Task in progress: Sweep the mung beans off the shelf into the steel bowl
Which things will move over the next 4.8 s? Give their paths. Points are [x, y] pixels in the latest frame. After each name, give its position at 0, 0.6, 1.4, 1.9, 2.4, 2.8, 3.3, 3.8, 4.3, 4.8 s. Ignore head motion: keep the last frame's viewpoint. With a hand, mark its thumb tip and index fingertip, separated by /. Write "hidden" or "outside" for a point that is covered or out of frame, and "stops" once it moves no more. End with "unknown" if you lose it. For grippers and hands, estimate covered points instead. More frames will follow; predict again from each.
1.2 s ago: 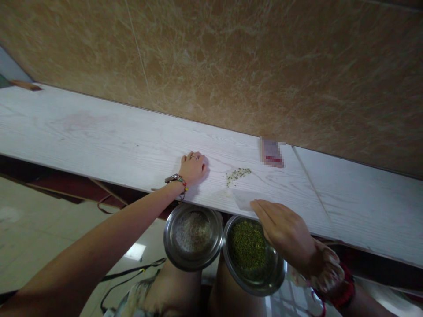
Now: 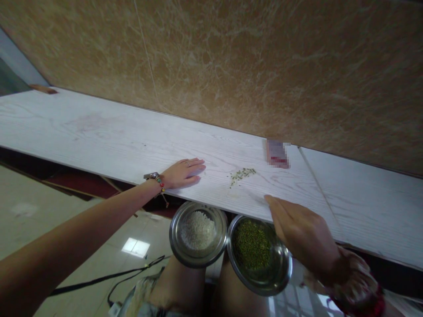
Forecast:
clear plastic lid: [258, 200] [269, 200] [241, 205] [236, 183] [244, 182] [247, 189] [249, 189] [249, 189] [250, 189] [255, 200]
left hand: [198, 178]/[205, 170] [198, 177]/[204, 170] [196, 174]/[202, 167] [185, 164]/[190, 159] [189, 167]/[192, 161] [194, 171]/[200, 164] stops
right hand: [279, 210]/[262, 201] [278, 189]/[273, 185] [248, 196]/[248, 191] [237, 171]/[231, 169] [245, 169]/[237, 165] [262, 186]/[247, 186] [268, 195]/[252, 194] [268, 195]/[251, 194] [270, 195]/[252, 194] [277, 208]/[259, 205]

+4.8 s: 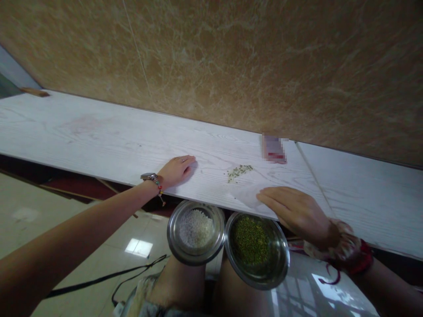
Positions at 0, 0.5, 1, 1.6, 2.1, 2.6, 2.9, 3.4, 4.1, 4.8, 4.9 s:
clear plastic lid: [250, 196] [256, 204] [266, 189] [247, 183] [265, 192] [282, 190] [278, 199] [274, 202] [273, 199] [265, 205] [268, 203]
left hand: [189, 168]/[196, 163] [197, 178]/[206, 177] [205, 180]/[210, 167] [202, 172]/[205, 163] [202, 172]/[205, 165] [202, 172]/[205, 164] [202, 173]/[205, 164] [202, 175]/[207, 170] stops
right hand: [271, 203]/[254, 201] [281, 210]/[260, 211] [290, 190]/[274, 187] [261, 187]/[250, 186] [285, 208]/[270, 203] [303, 200]/[288, 194] [303, 212]/[282, 206] [298, 215]/[277, 208] [301, 213]/[280, 207] [288, 216]/[273, 212] [289, 214]/[274, 210]

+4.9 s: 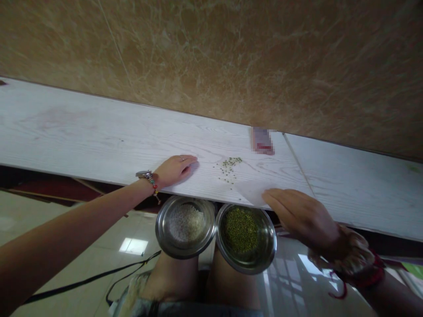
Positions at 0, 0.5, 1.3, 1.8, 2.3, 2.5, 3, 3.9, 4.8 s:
clear plastic lid: [254, 193] [252, 189] [257, 209] [258, 207] [249, 174] [246, 174] [260, 192] [268, 197] [264, 195]
right hand: [274, 202]/[260, 199] [273, 200]/[260, 197] [288, 220]/[265, 215] [282, 218]/[267, 215] [268, 177]/[253, 175] [265, 179]/[252, 178] [285, 201]/[266, 198] [298, 212]/[275, 202] [288, 208]/[271, 203]

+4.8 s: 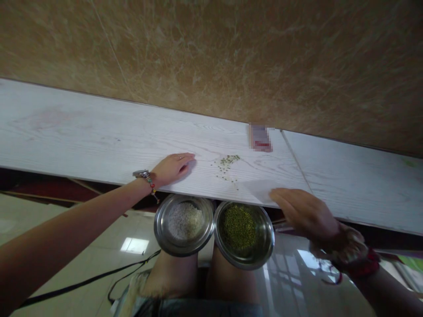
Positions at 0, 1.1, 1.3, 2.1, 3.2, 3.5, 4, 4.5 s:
clear plastic lid: [261, 192] [258, 188] [262, 193] [258, 205] [248, 185] [252, 184] [255, 188] [255, 202]
right hand: [285, 204]/[268, 199] [285, 198]/[266, 196] [286, 205]/[267, 200] [287, 218]/[263, 212] [276, 192]/[258, 191] [275, 193]/[260, 190] [280, 198]/[266, 196] [284, 214]/[263, 209]

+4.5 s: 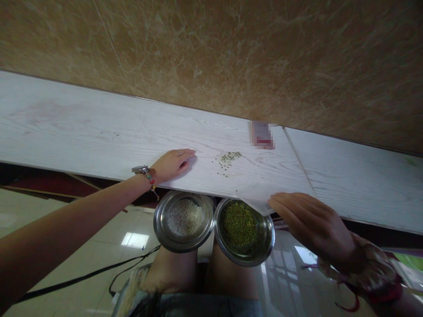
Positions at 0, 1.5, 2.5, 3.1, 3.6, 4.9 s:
clear plastic lid: [257, 199] [244, 181] [244, 184] [257, 201] [250, 185] [243, 180]
right hand: [286, 212]/[265, 206] [264, 191]/[249, 188] [263, 191]/[252, 190] [284, 213]/[267, 207] [272, 193]/[255, 190] [262, 185]/[251, 185]

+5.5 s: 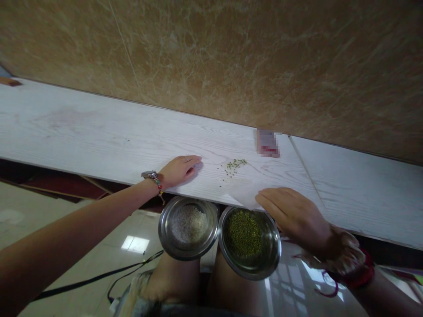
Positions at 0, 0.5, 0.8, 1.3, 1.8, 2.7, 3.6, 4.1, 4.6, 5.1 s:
clear plastic lid: [246, 195] [240, 185] [246, 183] [245, 186] [258, 185] [257, 193] [241, 184] [251, 199] [256, 207] [258, 176]
right hand: [266, 202]/[250, 199] [262, 191]/[248, 190] [263, 189]/[253, 188] [262, 191]/[253, 190] [282, 189]/[266, 187] [283, 195]/[264, 197] [259, 191]/[245, 188] [272, 202]/[256, 203] [282, 208]/[267, 210] [277, 176]/[264, 174]

